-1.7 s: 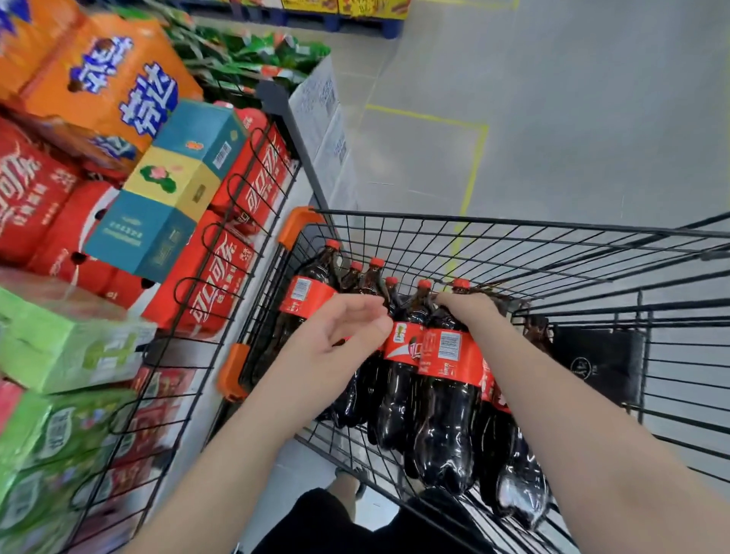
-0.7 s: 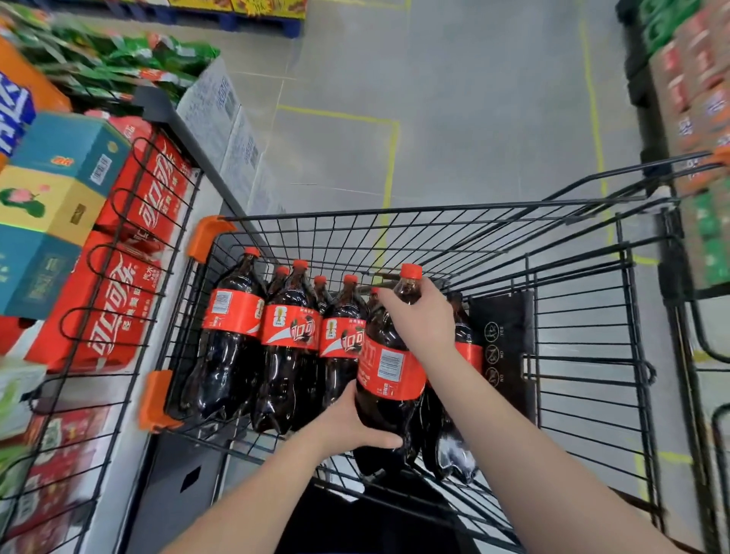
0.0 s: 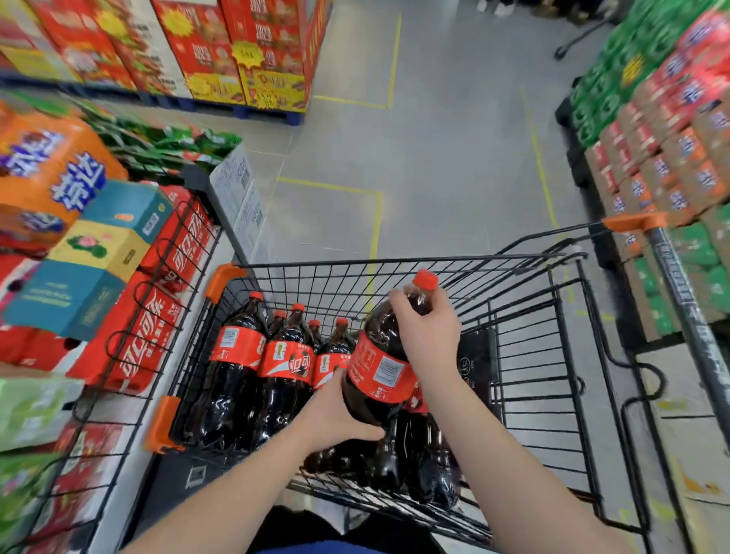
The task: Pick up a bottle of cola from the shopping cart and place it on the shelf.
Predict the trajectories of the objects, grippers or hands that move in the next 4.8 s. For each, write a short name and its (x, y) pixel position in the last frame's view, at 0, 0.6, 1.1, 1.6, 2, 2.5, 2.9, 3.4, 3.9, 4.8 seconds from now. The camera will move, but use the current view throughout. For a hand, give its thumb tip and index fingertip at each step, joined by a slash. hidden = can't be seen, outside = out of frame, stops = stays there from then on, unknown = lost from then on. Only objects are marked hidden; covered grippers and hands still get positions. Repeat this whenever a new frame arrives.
left hand: (384, 437)/(365, 375) (336, 348)/(305, 253) (211, 319)/(85, 208) (203, 504)/outside unknown
right hand: (398, 291)/(404, 291) (379, 63)/(397, 54) unknown

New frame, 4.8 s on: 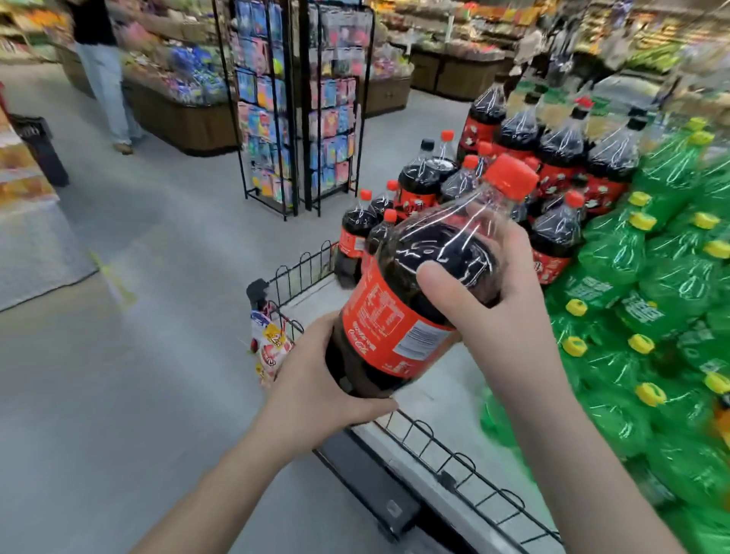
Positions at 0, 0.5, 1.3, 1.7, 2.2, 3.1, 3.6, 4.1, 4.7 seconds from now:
large cola bottle with red cap and label: (413, 299) (477, 265) (495, 312) (491, 316) (489, 320) (488, 323) (489, 312) stops
left hand: (393, 409)/(364, 317) (447, 339)/(439, 279) (490, 358)/(472, 326) (485, 358)/(485, 347) (483, 350)/(483, 347) (479, 348)/(479, 347) (477, 326)/(485, 329) (480, 313)/(483, 318) (589, 335)/(591, 331)
right hand: (421, 278)/(459, 210) (549, 172)/(509, 193) (534, 244)/(521, 259) (523, 267)/(518, 272) (510, 275)/(511, 279) (503, 286)/(511, 288) (499, 287)/(515, 288) (507, 283)/(534, 289) (649, 332)/(700, 337)

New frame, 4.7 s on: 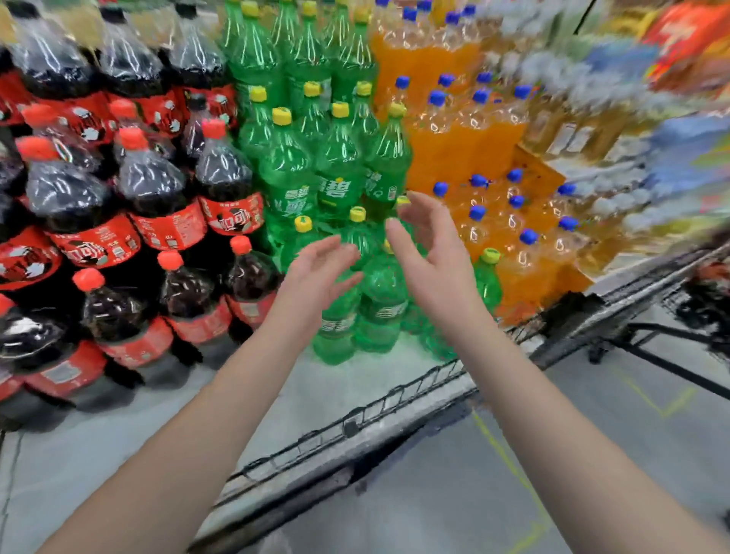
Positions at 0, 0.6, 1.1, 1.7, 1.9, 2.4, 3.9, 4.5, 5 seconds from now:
left hand: (349, 251)/(342, 243) outside outside outside outside outside outside outside outside
right hand: (389, 222)/(407, 197) outside outside outside outside outside outside outside outside

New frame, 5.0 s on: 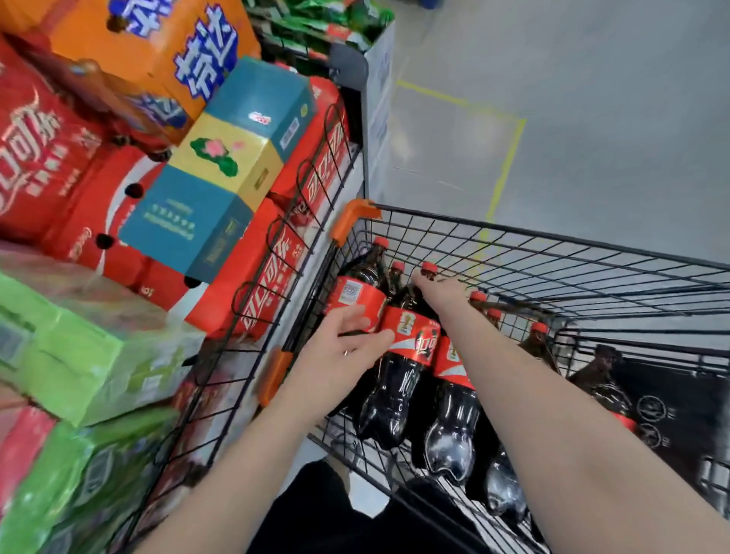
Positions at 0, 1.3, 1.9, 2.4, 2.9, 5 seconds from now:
large cola bottle with red cap and FIFA label: (403, 352) (414, 360) (449, 345) (628, 255) hidden hidden
left hand: (394, 333)/(369, 308) (427, 430)/(379, 352) (454, 426)/(429, 349) (528, 368)/(564, 270) unknown
right hand: (412, 272)/(436, 288) (443, 287)/(455, 285) (510, 280)/(507, 279) outside unknown

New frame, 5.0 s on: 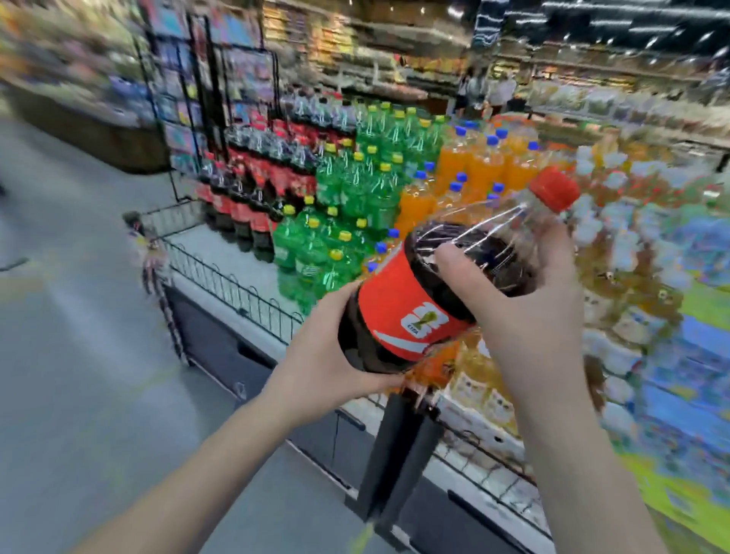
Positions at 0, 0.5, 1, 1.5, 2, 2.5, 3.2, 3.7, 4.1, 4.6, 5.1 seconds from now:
large cola bottle with red cap and FIFA label: (433, 291) (195, 203) (110, 131) (35, 122) (6, 93) (74, 88) (117, 97) (129, 113) (142, 132) (154, 147) (156, 150)
left hand: (399, 374)/(386, 303) (219, 296)/(171, 230) (142, 224)/(96, 180) (81, 205)/(44, 169) (63, 174)/(39, 140) (116, 165)/(104, 140) (161, 175)/(162, 158) (172, 191)/(180, 183) (176, 206)/(184, 207) (182, 217)/(191, 214) (184, 219)/(190, 214)

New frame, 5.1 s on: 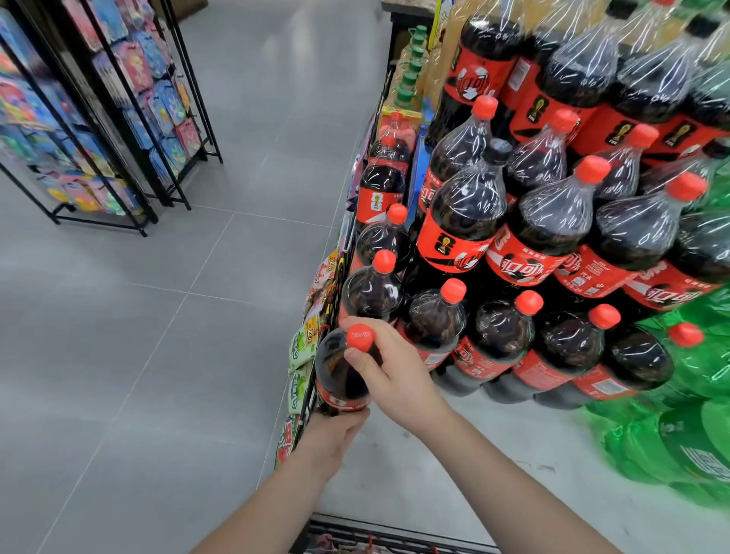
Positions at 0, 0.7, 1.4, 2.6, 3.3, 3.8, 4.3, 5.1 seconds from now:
large cola bottle with red cap and FIFA label: (344, 371) (372, 376) (392, 392) (392, 392) hidden hidden hidden hidden
left hand: (367, 417)/(362, 392) (376, 416)/(369, 399) (392, 417)/(389, 405) outside unknown
right hand: (351, 347)/(347, 325) (370, 369)/(383, 319) (391, 393)/(411, 330) outside unknown

